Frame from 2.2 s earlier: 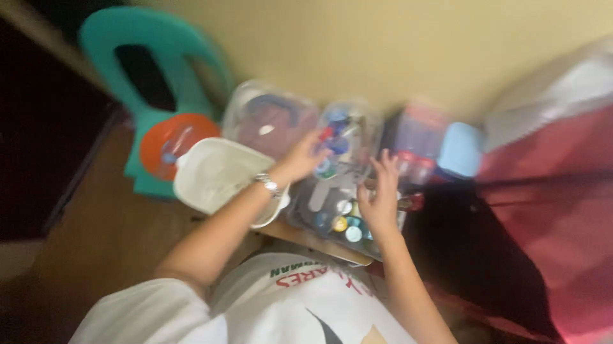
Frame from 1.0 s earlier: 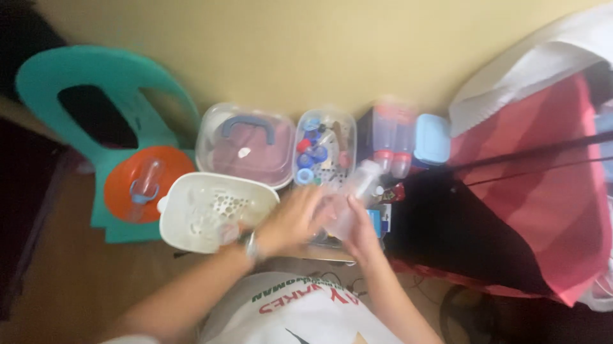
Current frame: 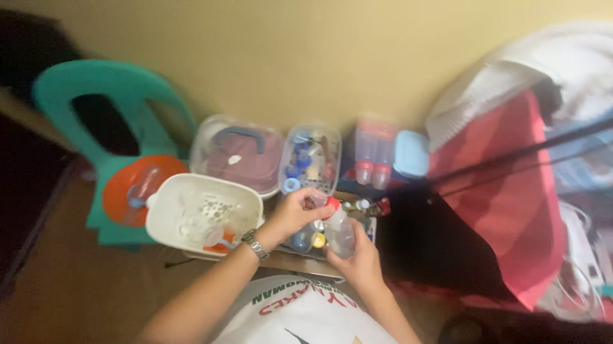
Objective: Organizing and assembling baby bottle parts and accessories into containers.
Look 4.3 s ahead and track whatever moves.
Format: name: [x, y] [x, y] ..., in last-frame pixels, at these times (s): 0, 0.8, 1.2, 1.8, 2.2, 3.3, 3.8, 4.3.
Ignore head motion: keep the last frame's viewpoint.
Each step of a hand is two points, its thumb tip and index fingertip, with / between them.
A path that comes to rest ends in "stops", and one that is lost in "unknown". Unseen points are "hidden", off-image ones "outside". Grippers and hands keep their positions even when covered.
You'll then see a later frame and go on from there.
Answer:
tall clear baby bottle: [339, 232] [251, 252] [167, 285] [213, 246] [262, 251] [375, 225] [383, 148] [378, 154]
red collar with nipple: [330, 204] [248, 189] [186, 195] [241, 181] [274, 205] [338, 206] [372, 166] hidden
left hand: [330, 211]/[329, 204] [265, 189]/[272, 186] [206, 210]/[219, 205] [232, 170]/[246, 167] [198, 209]/[204, 204] [332, 217]/[335, 194] [379, 168]/[361, 157] [380, 165]/[360, 144]
right hand: [325, 250]/[346, 221] [270, 251]/[266, 227] [241, 263]/[218, 230] [241, 245]/[228, 221] [264, 253]/[274, 230] [354, 237]/[389, 204] [370, 203]/[389, 176] [362, 201]/[390, 171]

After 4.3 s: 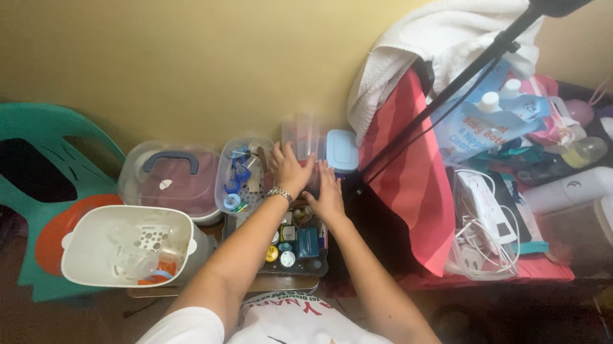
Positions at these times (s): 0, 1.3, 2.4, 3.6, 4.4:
tall clear baby bottle: [299, 145] [299, 149] [268, 150] stops
baby bottle with red collar: hidden [319, 157] [285, 156] stops
baby bottle with red collar: hidden [337, 150] [304, 150] stops
wide clear baby bottle: hidden hidden hidden [244, 242] [222, 235]
left hand: [313, 157]/[289, 142] [309, 160]/[285, 141] [249, 201]/[231, 170] [195, 258]/[194, 251] [176, 274]/[187, 262]
right hand: [304, 196]/[323, 160] [322, 171]/[354, 153] [255, 197]/[270, 170] [243, 238]/[235, 242] [213, 238]/[223, 217]

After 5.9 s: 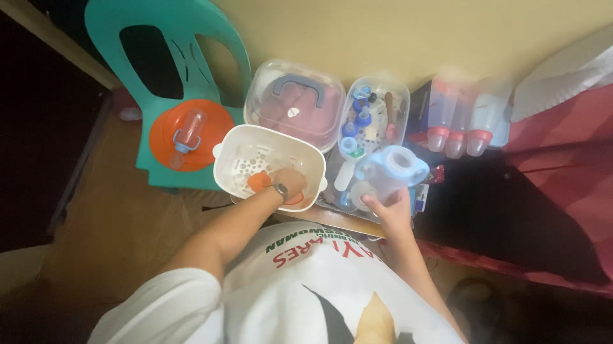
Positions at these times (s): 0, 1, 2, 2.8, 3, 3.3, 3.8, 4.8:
wide clear baby bottle: [378, 186] [339, 176] [345, 180] [363, 194] [381, 198] [422, 224] [428, 221] [362, 186]
light blue bottle handle ring: [395, 166] [342, 156] [340, 168] [373, 185] [387, 187] [431, 214] [430, 210] [353, 176]
weighted straw with clear disc: hidden [254, 55] [334, 166] [378, 178] [388, 181] [432, 208] [430, 206] hidden
light blue collar with nipple: [349, 145] [349, 145] [349, 145] [349, 145] [349, 145] [365, 137] [388, 127] [354, 170]
left hand: [297, 182]/[296, 183] [254, 70]/[273, 88] [357, 187]/[351, 136] [367, 194]/[388, 162] [359, 142]/[366, 118] [354, 136]/[353, 133] [384, 141]/[385, 116] [347, 199]/[369, 156]
right hand: [361, 199]/[379, 180] [322, 191]/[334, 159] [331, 200]/[339, 169] [340, 208]/[353, 183] [362, 215]/[374, 194] [399, 236]/[423, 214] [411, 232]/[425, 222] [344, 197]/[361, 164]

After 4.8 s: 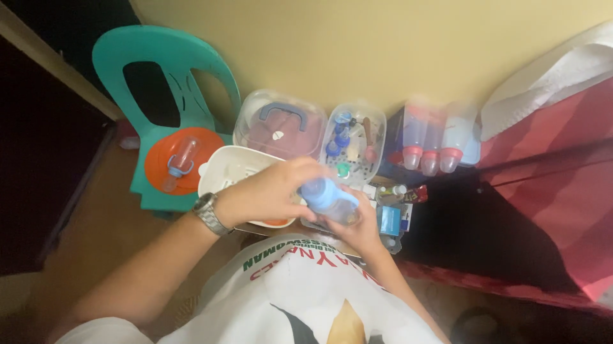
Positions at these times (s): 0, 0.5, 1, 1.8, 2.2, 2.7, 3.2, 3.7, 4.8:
wide clear baby bottle: [340, 209] [344, 196] [354, 237] [363, 221] [374, 224] [377, 220] [365, 218] stops
light blue bottle handle ring: [330, 200] [335, 184] [351, 210] [374, 183] [389, 187] [392, 183] [376, 180] [370, 180] [369, 178]
weighted straw with clear disc: hidden hidden [348, 244] [355, 228] [364, 232] [367, 229] [355, 227] stops
light blue collar with nipple: [317, 191] [315, 175] [322, 191] [375, 163] [391, 169] [394, 165] [375, 162] [369, 163] [365, 162]
small clear bottle cap: hidden hidden hidden hidden hidden [237, 169] [244, 176] hidden [252, 180]
left hand: [314, 218]/[333, 178] [314, 195]/[327, 166] [317, 220]/[342, 188] [254, 174]/[257, 167] [245, 183]/[249, 171] [245, 167]/[243, 160] [240, 167]/[241, 173] [249, 191]/[248, 176] [262, 183]/[256, 174]
right hand: [323, 221]/[337, 188] [328, 208]/[344, 177] [360, 246]/[332, 214] [374, 226]/[357, 194] [385, 228]/[371, 200] [389, 223]/[370, 198] [373, 222]/[362, 186] [367, 224]/[359, 187] [366, 220]/[357, 194]

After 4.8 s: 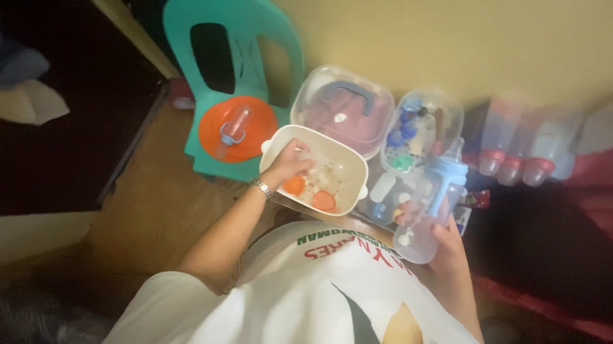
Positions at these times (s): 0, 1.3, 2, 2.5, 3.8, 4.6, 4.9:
wide clear baby bottle: [425, 222] [400, 215] [325, 176] [346, 167] [504, 271] [500, 267] [499, 268]
light blue bottle handle ring: [443, 183] [395, 181] [318, 158] [344, 154] [479, 239] [495, 230] [494, 230]
light blue collar with nipple: [449, 166] [400, 163] [318, 145] [347, 139] [476, 219] [496, 211] [495, 211]
clear dome bottle cap: [220, 151] [220, 151] [220, 151] [220, 149] [598, 217] [468, 160] [477, 170]
small clear bottle cap: [303, 158] [310, 148] hidden hidden hidden hidden hidden
left hand: [313, 162]/[307, 152] [312, 144]/[317, 142] [233, 164]/[219, 159] [224, 155]/[219, 153] [477, 219]/[535, 192] [437, 152]/[465, 140] [468, 157]/[480, 150]
right hand: [435, 228]/[421, 195] [392, 228]/[404, 179] [338, 202]/[339, 165] [340, 183]/[342, 155] [455, 278]/[459, 213] [456, 273]/[463, 205] [458, 273]/[463, 205]

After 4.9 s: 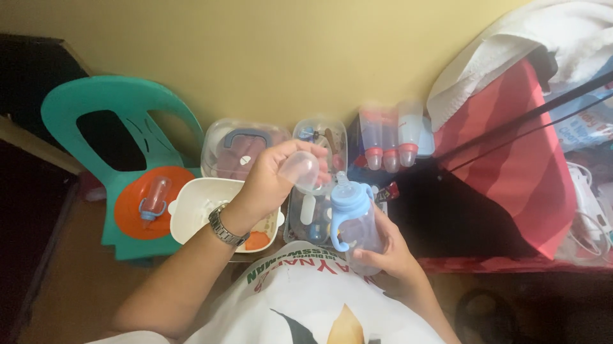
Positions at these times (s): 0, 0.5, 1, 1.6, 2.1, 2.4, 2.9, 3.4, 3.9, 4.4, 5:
wide clear baby bottle: [360, 238] [366, 241] [348, 233] [359, 238] [359, 241] [355, 172] [376, 123] [383, 122] [393, 119] stops
light blue bottle handle ring: [351, 209] [356, 213] [340, 208] [343, 225] [342, 232] [330, 170] [375, 142] [387, 141] [395, 137] stops
light blue collar with nipple: [348, 194] [352, 198] [338, 194] [334, 216] [332, 225] [317, 171] [373, 150] [386, 150] [399, 147] stops
clear dome bottle cap: [300, 170] [264, 146] [365, 170] [348, 206] [343, 218] [323, 170] hidden hidden hidden [381, 160] [381, 160]
left hand: [311, 160]/[322, 151] [272, 139]/[270, 174] [337, 173]/[346, 150] [324, 232]/[343, 198] [320, 241]/[334, 209] [317, 196]/[320, 173] [385, 157]/[365, 152] [396, 154]/[361, 142] [329, 184]/[316, 166] [253, 221]/[254, 216] [270, 226]/[269, 199]
right hand: [356, 255]/[352, 196] [363, 259]/[358, 201] [347, 251]/[355, 197] [355, 266]/[349, 209] [357, 266]/[349, 211] [400, 200]/[414, 171] [397, 159]/[410, 139] [403, 160]/[417, 140] [374, 179]/[382, 158] [287, 222]/[276, 201] [283, 213]/[282, 202]

